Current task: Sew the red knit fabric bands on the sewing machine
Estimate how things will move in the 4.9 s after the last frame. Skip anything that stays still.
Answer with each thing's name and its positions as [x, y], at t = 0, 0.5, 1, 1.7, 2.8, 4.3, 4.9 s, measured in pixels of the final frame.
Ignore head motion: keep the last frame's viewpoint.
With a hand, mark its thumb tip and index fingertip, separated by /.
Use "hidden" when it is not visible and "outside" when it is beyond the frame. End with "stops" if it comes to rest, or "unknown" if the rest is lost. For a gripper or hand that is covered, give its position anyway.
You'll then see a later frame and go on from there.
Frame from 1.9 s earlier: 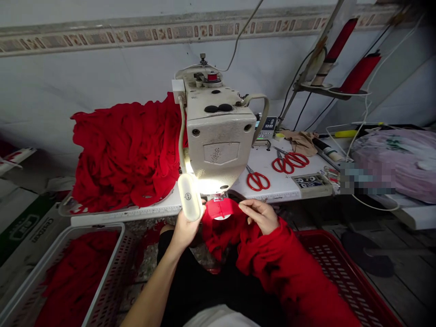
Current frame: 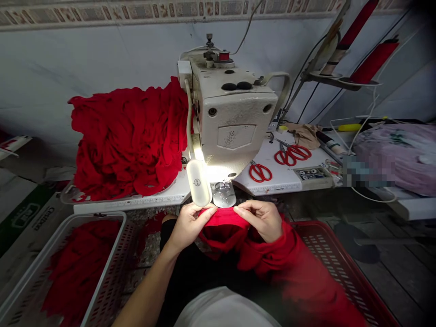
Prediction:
red knit garment with bands: [223, 227] [226, 213] [225, 211] [223, 237] [222, 242] [223, 211] [216, 217]
bundle of red knit garments: [296, 272] [294, 259] [295, 259] [288, 263] [300, 267] [294, 256] [294, 260]
right hand: [236, 209]/[234, 214] [241, 190]/[239, 195] [243, 197]/[244, 203] [218, 252]/[221, 251] [226, 229]/[230, 234] [245, 198]/[243, 197] [219, 228]/[218, 218]

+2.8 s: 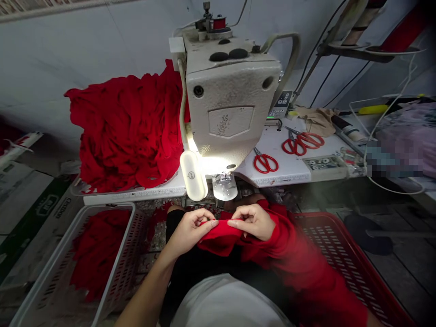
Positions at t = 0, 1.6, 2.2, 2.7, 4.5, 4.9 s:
red knit garment with bands: [222, 234] [224, 203] [216, 210] [234, 244] [224, 203] [207, 219]
bundle of red knit garments: [303, 262] [298, 250] [297, 254] [307, 263] [299, 251] [277, 245]
left hand: [217, 221]/[216, 222] [210, 195]/[209, 197] [211, 207]/[209, 215] [238, 246]/[235, 246] [206, 192]/[203, 194] [210, 210]/[210, 213]
right hand: [226, 221]/[231, 226] [247, 190]/[245, 189] [219, 221]/[219, 210] [230, 256]/[243, 259] [248, 188]/[248, 192] [220, 208]/[213, 209]

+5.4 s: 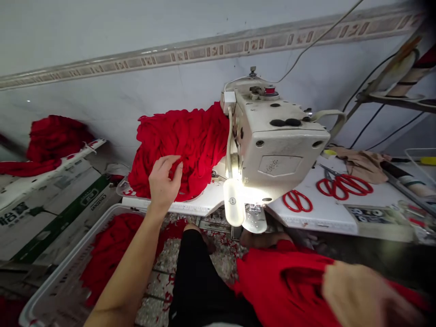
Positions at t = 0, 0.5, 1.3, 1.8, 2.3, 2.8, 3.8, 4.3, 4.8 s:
red knit garment with bands: [178, 165] [175, 165] [208, 252] [213, 252] [238, 264] [254, 278] [249, 257] [254, 239] [249, 237]
bundle of red knit garments: [326, 300] [336, 291] [307, 313] [314, 321] outside outside outside [345, 322] [343, 324]
left hand: [182, 166]/[182, 158] [180, 162]/[178, 162] [212, 224]/[210, 235] [203, 219]/[204, 229] [237, 246]/[236, 242] [251, 268]/[244, 276] [241, 229]/[243, 237] unknown

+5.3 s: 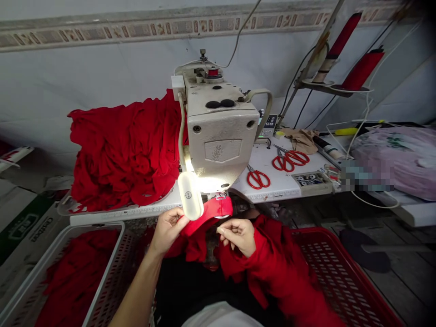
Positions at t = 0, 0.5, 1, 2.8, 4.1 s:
red knit garment with bands: [204, 223] [226, 265] [222, 253] [222, 220] [223, 240]
bundle of red knit garments: [286, 271] [303, 278] [305, 288] [296, 269] [300, 269]
left hand: [190, 216]/[187, 223] [224, 250]/[221, 250] [213, 237]/[215, 233] unknown
right hand: [217, 230]/[218, 231] [223, 266]/[240, 277] [229, 235]/[230, 241] [241, 206]/[243, 213] [241, 215]/[242, 215]

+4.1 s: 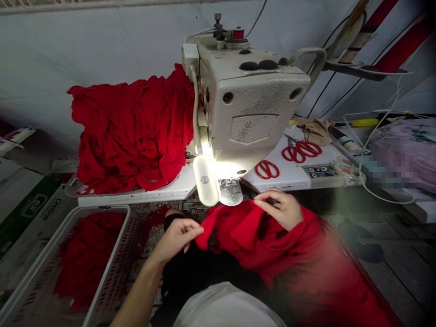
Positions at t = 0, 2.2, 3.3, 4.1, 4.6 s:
red knit garment with bands: [232, 227] [224, 208] [236, 250] [229, 221] [235, 206]
bundle of red knit garments: [313, 259] [301, 261] [313, 275] [313, 275] [309, 258]
left hand: [203, 228]/[202, 234] [213, 198]/[212, 200] [243, 257]/[237, 255] [220, 200]/[219, 205] unknown
right hand: [252, 204]/[252, 203] [252, 197]/[249, 194] [232, 273]/[248, 269] [246, 201]/[245, 207] [252, 184]/[250, 189]

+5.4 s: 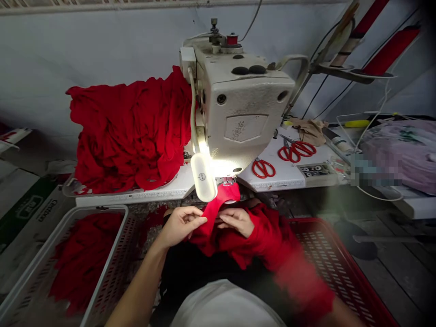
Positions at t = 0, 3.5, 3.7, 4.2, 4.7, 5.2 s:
red knit garment with bands: hidden hidden [197, 270] [217, 245] [226, 232] [226, 218]
bundle of red knit garments: [286, 256] hidden [268, 228] [288, 258] [306, 266] [301, 259]

